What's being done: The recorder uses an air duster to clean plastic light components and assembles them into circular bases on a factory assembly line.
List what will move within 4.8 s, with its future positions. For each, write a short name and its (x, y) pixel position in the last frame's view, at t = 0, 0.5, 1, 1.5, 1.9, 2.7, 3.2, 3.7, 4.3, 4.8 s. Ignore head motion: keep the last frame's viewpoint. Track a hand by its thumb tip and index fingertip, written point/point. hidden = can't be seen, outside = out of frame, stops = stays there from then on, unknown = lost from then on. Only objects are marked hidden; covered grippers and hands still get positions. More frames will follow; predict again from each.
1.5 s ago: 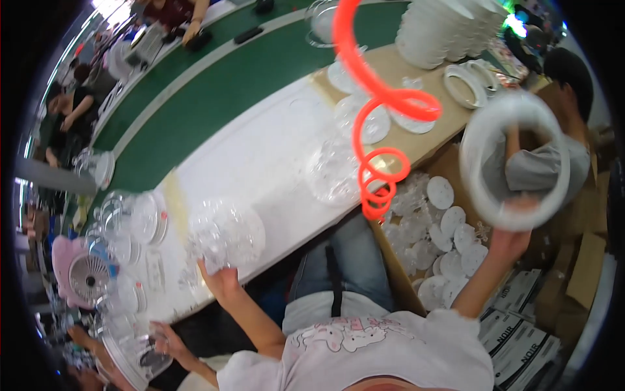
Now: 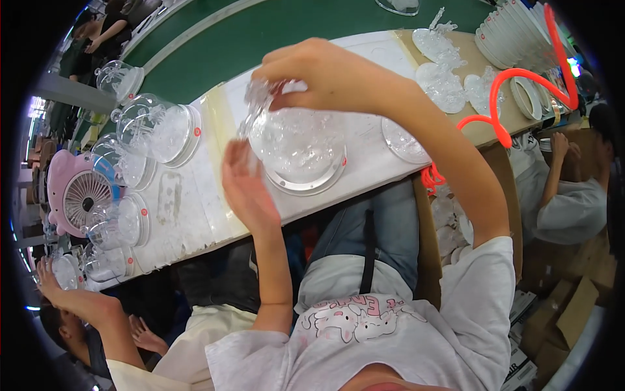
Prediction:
white disc with clear figurine: (296, 142) (302, 154) (308, 159) (310, 160) (304, 160) (182, 203) stops
white disc with clear figurine: (406, 139) (406, 139) (406, 139) (406, 139) (406, 139) (406, 139) (406, 139) (406, 139) (406, 139) (404, 122)
white plastic ring base: (304, 156) (311, 162) (311, 166) (312, 168) (305, 168) (179, 214) stops
white plastic ring base: (526, 98) (526, 98) (526, 98) (526, 98) (526, 98) (526, 98) (541, 143) (358, 183) (299, 147) (306, 143)
left hand: (242, 161)/(237, 141) (309, 200)/(251, 140) (308, 204)/(273, 144) (308, 203)/(274, 147) (300, 201)/(256, 150) (248, 200)/(214, 190) (322, 207)/(296, 183) (332, 234)/(298, 197) (282, 189)/(292, 163) (315, 184)/(256, 135)
right hand: (280, 107)/(267, 91) (287, 124)/(277, 109) (293, 131)/(283, 116) (296, 134)/(288, 119) (291, 135)/(285, 119) (526, 121)/(529, 112) (556, 170)/(556, 163) (385, 224)/(381, 189) (442, 116)/(452, 86) (412, 97)/(416, 85)

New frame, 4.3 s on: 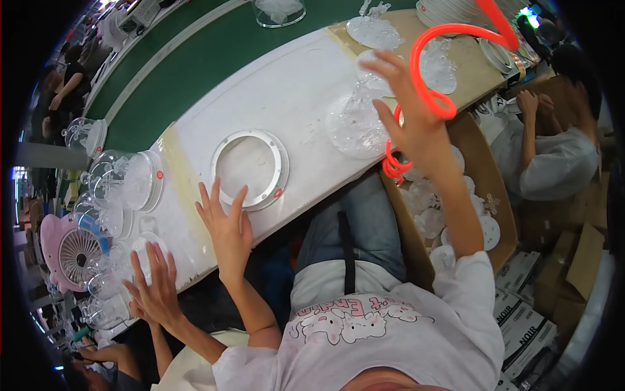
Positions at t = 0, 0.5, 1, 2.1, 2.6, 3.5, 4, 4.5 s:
white disc with clear figurine: (357, 125) (347, 119) (293, 116) (269, 162) (275, 159) (269, 162) (232, 142) (232, 143)
white plastic ring base: (250, 170) (255, 165) (265, 163) (275, 165) (281, 162) (274, 166) (239, 146) (239, 146)
left hand: (244, 214)/(245, 188) (274, 201)/(209, 169) (287, 198)/(218, 159) (293, 199)/(228, 155) (293, 198)/(237, 153) (288, 195)/(231, 156) (257, 180)/(193, 153) (243, 185)/(193, 148)
right hand: (376, 106)/(376, 72) (347, 93)/(349, 80) (293, 72)/(290, 61) (250, 132)/(236, 119) (257, 129)/(244, 116) (263, 151)/(251, 101) (461, 209)/(442, 177) (465, 215)/(446, 184)

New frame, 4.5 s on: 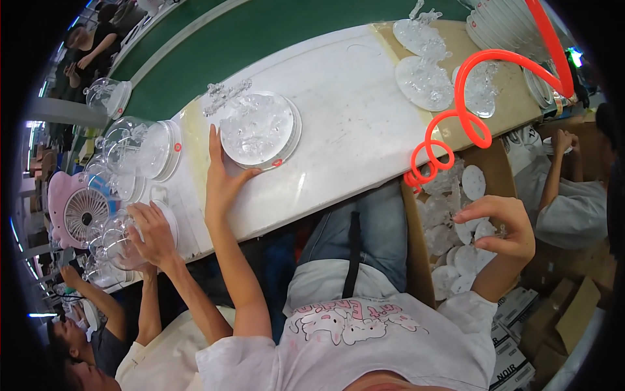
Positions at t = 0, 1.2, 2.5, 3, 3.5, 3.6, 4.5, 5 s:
white disc with clear figurine: (424, 83) (424, 83) (424, 83) (424, 83) (424, 83) (424, 83) (400, 87) (395, 79)
white plastic ring base: hidden (528, 3) (342, 165) (349, 129) stops
left hand: (260, 171)/(214, 125) (215, 175)/(186, 151) (349, 207)/(353, 172) (319, 181)/(337, 165) (320, 163)/(335, 147) (329, 168)/(333, 137) (353, 163)/(310, 111) (362, 168)/(309, 110)
right hand: (478, 252)/(467, 215) (532, 31)/(535, 21) (377, 188)/(369, 175) (427, 215)/(419, 205) (482, 129)/(487, 107) (465, 83)/(469, 58) (395, 75)/(391, 46) (408, 70)/(408, 53)

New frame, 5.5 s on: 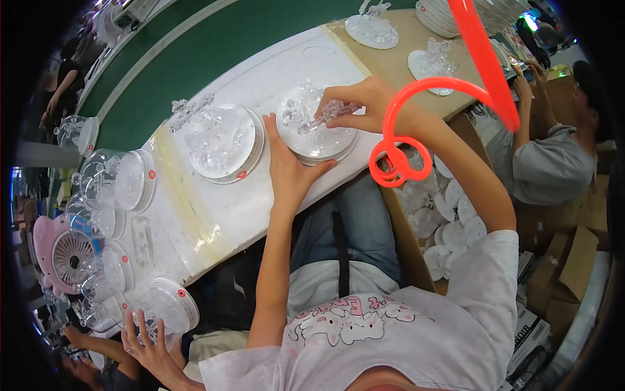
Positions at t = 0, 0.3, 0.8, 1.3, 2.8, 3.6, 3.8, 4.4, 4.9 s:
white disc with clear figurine: (315, 122) (315, 122) (320, 120) (301, 121) (313, 113) (315, 90) (317, 102) (320, 101) (320, 98)
white plastic ring base: (318, 129) (318, 129) (323, 125) (313, 128) (315, 121) (319, 112) stops
left hand: (336, 163)/(270, 116) (334, 162)/(275, 115) (336, 162)/(273, 116) (336, 164)/(294, 116) (334, 163)/(283, 116) (335, 163)/(281, 116) (336, 162)/(280, 115) (334, 162)/(283, 116) (333, 161)/(285, 114)
right hand: (333, 121)/(327, 107) (333, 121)/(326, 107) (334, 110)/(332, 92) (334, 120)/(289, 93) (323, 78)/(311, 69) (325, 71)/(314, 63) (327, 78)/(317, 68) (328, 75)/(319, 65) (324, 74)/(313, 65)

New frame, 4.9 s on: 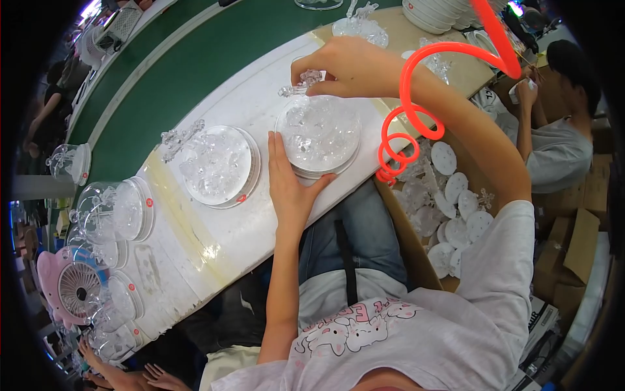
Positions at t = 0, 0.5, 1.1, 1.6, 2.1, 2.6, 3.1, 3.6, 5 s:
white disc with clear figurine: (318, 133) (325, 136) (311, 129) (262, 134) stops
white disc with clear figurine: (430, 65) (430, 65) (430, 65) (430, 65) (430, 65) (430, 65) (430, 65) (423, 82) (343, 96)
white plastic ring base: (318, 141) (324, 142) (316, 137) (271, 141) stops
white plastic ring base: hidden hidden hidden hidden outside (354, 77) (350, 110) (350, 110) (344, 105)
left hand: (331, 176)/(278, 134) (331, 176)/(279, 135) (306, 160)/(253, 130) (279, 195)/(222, 177) (288, 208)/(263, 191) (323, 149)/(308, 118) (323, 130)/(334, 116) (328, 130)/(338, 107) (355, 136)/(302, 93)
right hand: (315, 90)/(303, 82) (314, 94)/(303, 85) (478, 72)/(464, 59) (460, 54)/(460, 43) outside (411, 69)/(394, 65) (440, 64)/(428, 50) (440, 60)/(437, 50) (333, 61)/(334, 46)

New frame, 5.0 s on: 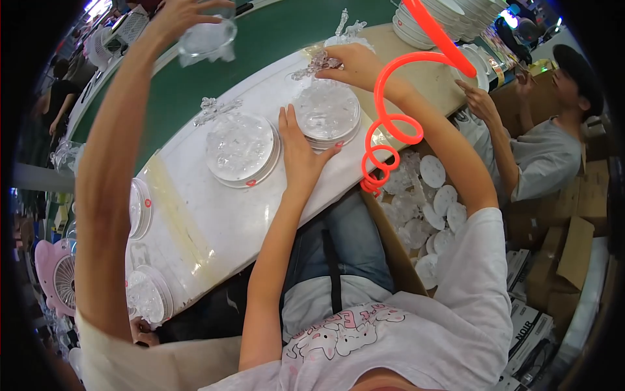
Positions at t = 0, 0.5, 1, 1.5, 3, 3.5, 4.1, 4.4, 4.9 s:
white disc with clear figurine: (325, 109) (325, 110) (326, 110) (328, 110) (325, 113) (309, 128) (229, 164) stops
white plastic ring base: (326, 118) (326, 119) (326, 118) hidden (327, 119) (312, 135) (236, 168) stops
white plastic ring base: outside outside outside outside outside outside outside outside (349, 57)
right hand: (315, 76)/(318, 62) (315, 76)/(319, 62) (313, 74)/(315, 63) (315, 78)/(319, 65) (318, 78)/(324, 65) (299, 95)/(301, 69) (346, 51)/(344, 44) (380, 3)/outside (414, 58)/(397, 56)

